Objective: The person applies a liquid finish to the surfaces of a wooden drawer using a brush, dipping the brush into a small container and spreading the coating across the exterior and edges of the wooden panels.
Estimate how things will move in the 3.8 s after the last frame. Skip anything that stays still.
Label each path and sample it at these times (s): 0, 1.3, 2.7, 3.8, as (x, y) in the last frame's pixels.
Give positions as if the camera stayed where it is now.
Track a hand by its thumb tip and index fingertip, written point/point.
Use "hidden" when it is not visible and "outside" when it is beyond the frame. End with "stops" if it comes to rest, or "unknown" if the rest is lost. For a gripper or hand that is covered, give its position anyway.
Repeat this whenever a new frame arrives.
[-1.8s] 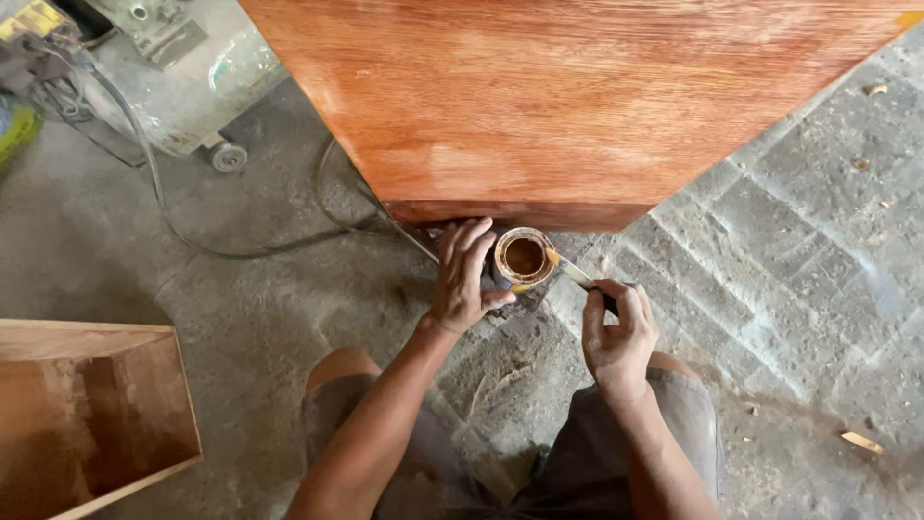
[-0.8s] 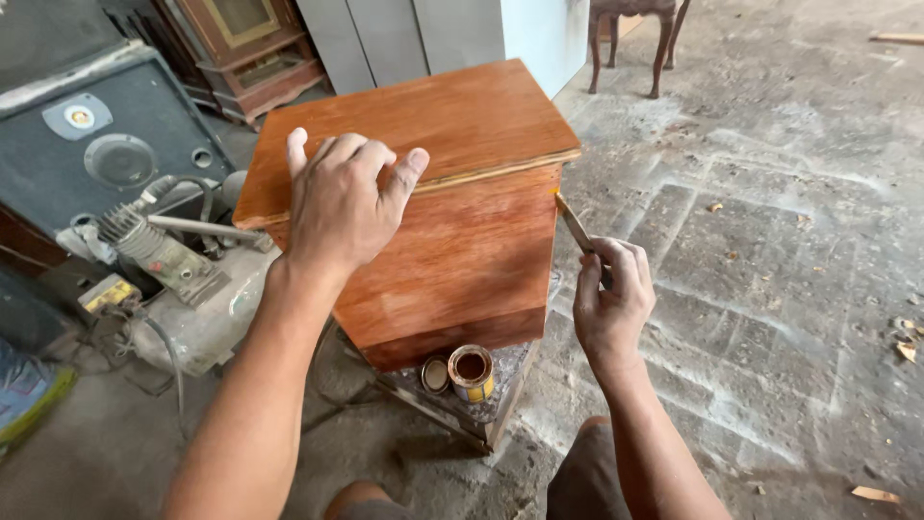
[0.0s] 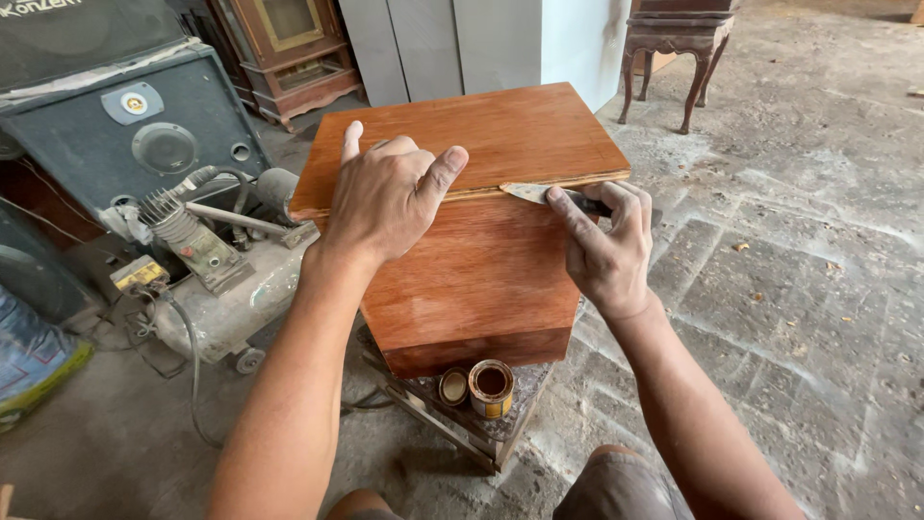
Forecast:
small putty knife with black handle: (563, 198) (522, 230) (548, 222) (605, 216)
left hand: (457, 152)/(422, 208) (456, 159)/(427, 96) (463, 175)/(423, 103) (465, 187)/(422, 107)
right hand: (577, 210)/(551, 192) (517, 257)/(521, 223) (545, 250)/(552, 217) (611, 229)/(601, 208)

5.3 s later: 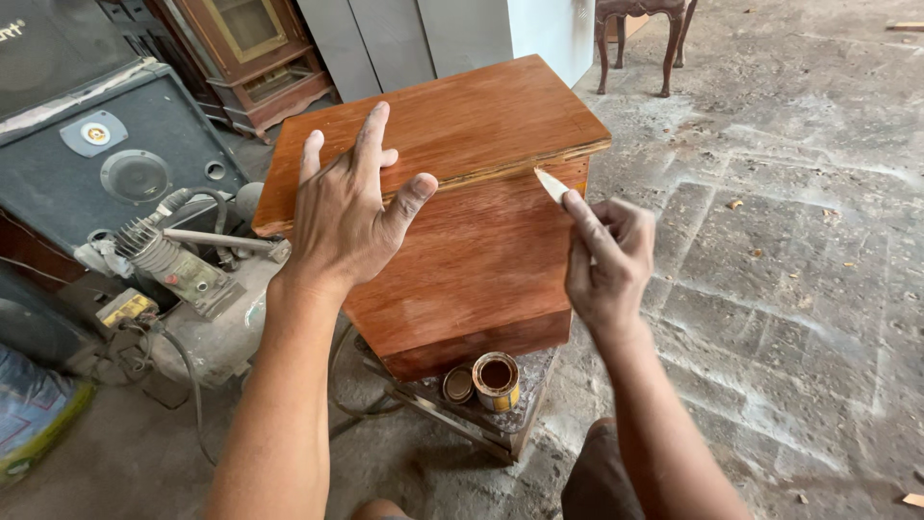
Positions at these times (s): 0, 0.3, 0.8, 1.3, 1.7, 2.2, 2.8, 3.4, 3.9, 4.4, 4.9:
small putty knife with black handle: (569, 202) (584, 178) (531, 208) (536, 210) (588, 188) (561, 199) (599, 182) (569, 183) (538, 214) (621, 153) (556, 190)
left hand: (428, 187)/(379, 104) (431, 189)/(372, 89) (430, 192)/(367, 84) (434, 190)/(368, 88) (441, 201)/(365, 91) (442, 201)/(352, 92) (439, 203)/(357, 95) (441, 202)/(364, 96) (435, 204)/(364, 98) (443, 204)/(373, 97) (442, 212)/(373, 101)
right hand: (576, 219)/(566, 194) (599, 185)/(582, 164) (549, 240)/(549, 205) (553, 229)/(544, 193) (604, 205)/(584, 179) (568, 210)/(567, 194) (592, 210)/(601, 179) (570, 221)/(563, 184) (567, 216)/(539, 202) (634, 167)/(609, 149) (567, 214)/(561, 185)

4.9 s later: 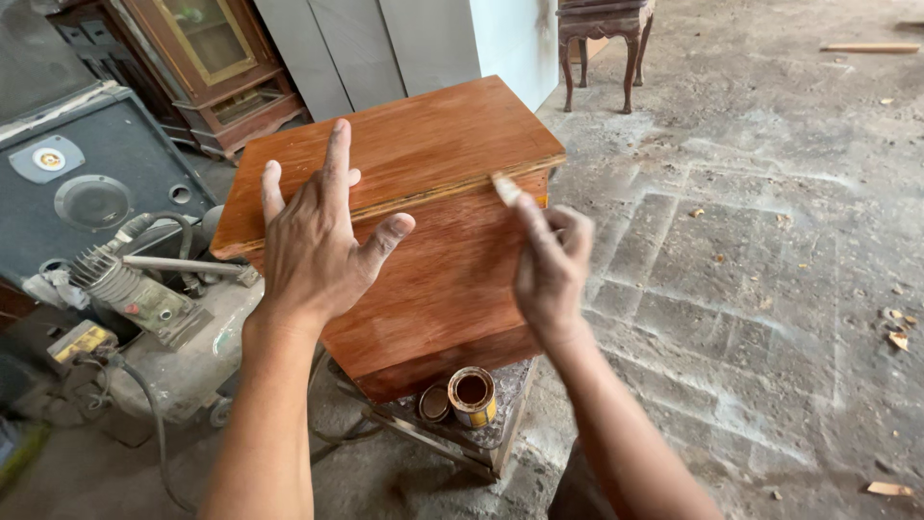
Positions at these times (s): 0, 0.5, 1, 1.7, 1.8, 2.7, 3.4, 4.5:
small putty knife with black handle: (520, 205) (557, 186) (531, 356) (537, 384) (540, 392) (535, 389) (529, 344) (503, 206)
small open yellow can of wood finish: (472, 396) (472, 396) (472, 396) (509, 389) (520, 393) (508, 394) (490, 394) (490, 394)
left hand: (408, 229)/(337, 124) (403, 230)/(322, 127) (396, 257)/(325, 190) (532, 402)/(482, 372) (539, 407)/(494, 375) (527, 411)/(487, 381) (446, 380)/(401, 357) (400, 194)/(379, 203)
right hand: (532, 228)/(524, 201) (556, 212)/(562, 179) (552, 364)/(519, 356) (552, 393)/(557, 383) (550, 401)/(553, 378) (539, 393)/(545, 384) (544, 353)/(540, 344) (513, 216)/(495, 195)

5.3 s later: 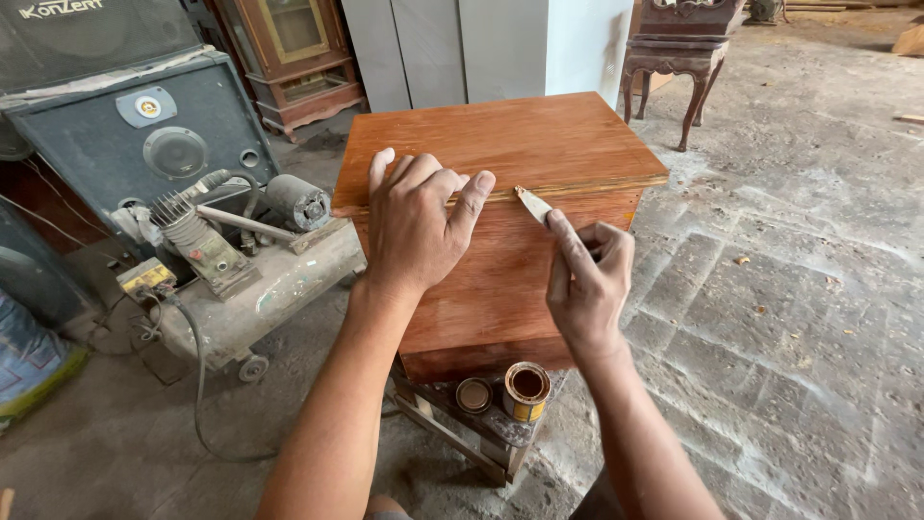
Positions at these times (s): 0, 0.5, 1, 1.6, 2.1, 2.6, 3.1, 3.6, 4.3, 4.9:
small putty knife with black handle: (549, 218) (514, 223) (529, 300) (572, 385) (562, 391) (547, 392) (546, 395) (557, 391) (556, 407) (667, 231)
small open yellow can of wood finish: (525, 391) (525, 391) (525, 391) (525, 391) (532, 388) (535, 395) (535, 395) (513, 390) (519, 393) (546, 397)
left hand: (492, 177)/(467, 190) (494, 179)/(464, 188) (492, 208)/(458, 173) (554, 418)/(487, 378) (548, 407)/(515, 364) (544, 422)/(517, 367) (543, 429)/(522, 365) (541, 412)/(498, 367) (535, 425)/(491, 371) (549, 183)/(500, 133)
right hand: (560, 241)/(556, 213) (521, 262)/(522, 225) (546, 315)/(537, 295) (587, 395)/(582, 385) (585, 417)/(568, 384) (566, 419)/(566, 391) (565, 418)/(568, 394) (588, 406)/(562, 385) (569, 410)/(560, 400) (680, 256)/(683, 231)

